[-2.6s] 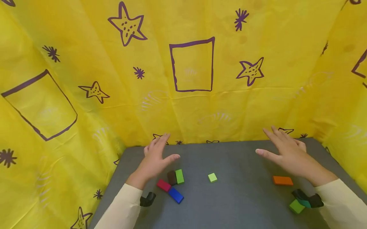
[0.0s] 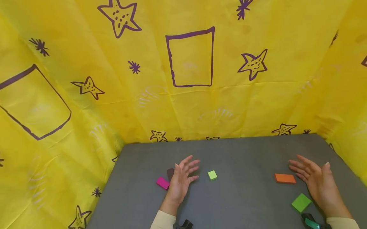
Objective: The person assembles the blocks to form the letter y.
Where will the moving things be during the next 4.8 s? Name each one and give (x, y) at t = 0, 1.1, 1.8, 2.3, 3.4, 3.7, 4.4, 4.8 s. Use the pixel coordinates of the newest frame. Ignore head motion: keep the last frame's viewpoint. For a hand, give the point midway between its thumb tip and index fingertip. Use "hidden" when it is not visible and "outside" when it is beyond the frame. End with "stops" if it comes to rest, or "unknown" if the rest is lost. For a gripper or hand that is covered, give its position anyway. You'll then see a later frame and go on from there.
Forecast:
orange rectangular block: (285, 179) (285, 178) (284, 176) (284, 175) (262, 171) (251, 170) (230, 175) (224, 175)
left hand: (183, 160) (213, 177) (212, 177) (209, 176) (206, 175) (207, 176) (209, 178) (209, 178)
right hand: (310, 160) (278, 176) (278, 176) (278, 175) (256, 172) (246, 172) (223, 176) (218, 176)

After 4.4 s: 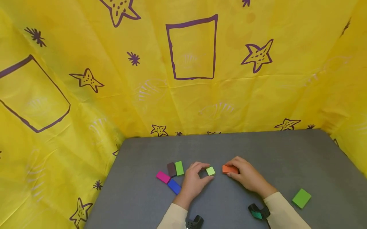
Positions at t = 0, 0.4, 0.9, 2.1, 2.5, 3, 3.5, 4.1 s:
orange rectangular block: (231, 170) (225, 169) (221, 168) stops
right hand: (224, 171) (219, 171) (217, 169) (216, 169) (216, 169) (216, 168) (216, 168) (220, 166)

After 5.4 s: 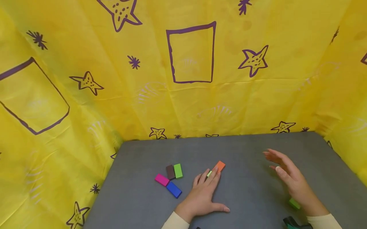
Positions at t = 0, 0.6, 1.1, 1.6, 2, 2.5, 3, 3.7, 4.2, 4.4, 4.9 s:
wide green block: (295, 203) (295, 203) (295, 203) (295, 203) (295, 203) (298, 199) (298, 197) (296, 191) (285, 185) (277, 180) (257, 168)
right hand: (272, 158) (298, 166) (301, 179) (294, 185) (292, 189) (294, 194) (295, 196) (297, 191) (284, 186) (277, 181) (257, 171)

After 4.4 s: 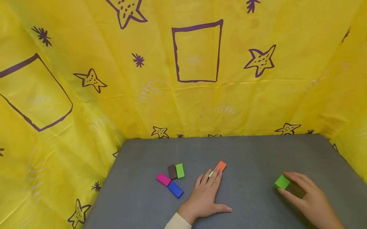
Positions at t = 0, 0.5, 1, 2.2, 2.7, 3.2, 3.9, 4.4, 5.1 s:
wide green block: (282, 183) (262, 171) (249, 162) (230, 157) stops
right hand: (281, 184) (260, 173) (246, 164) (229, 157) (228, 156) (229, 155) (227, 157) (227, 158) (221, 170)

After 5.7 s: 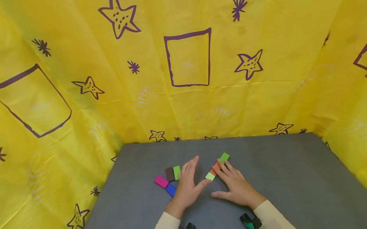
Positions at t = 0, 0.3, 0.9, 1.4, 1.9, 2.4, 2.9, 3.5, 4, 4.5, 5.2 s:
lime green rectangular block: (177, 172) (177, 172) (177, 172) (177, 172) (177, 172) (177, 172) (174, 168) (171, 165) (171, 165) (177, 163) (189, 160)
left hand: (202, 169) (189, 163) (163, 157) (167, 164) (175, 172) (176, 174) (172, 169) (169, 167) (169, 165) (175, 164) (187, 162)

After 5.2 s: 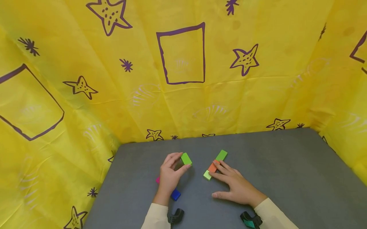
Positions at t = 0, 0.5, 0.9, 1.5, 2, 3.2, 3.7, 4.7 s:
lime green rectangular block: (186, 159) (198, 160) (201, 162) (200, 163) stops
left hand: (185, 160) (196, 161) (199, 161) (198, 162) (199, 163) (198, 159) (187, 153) (161, 146)

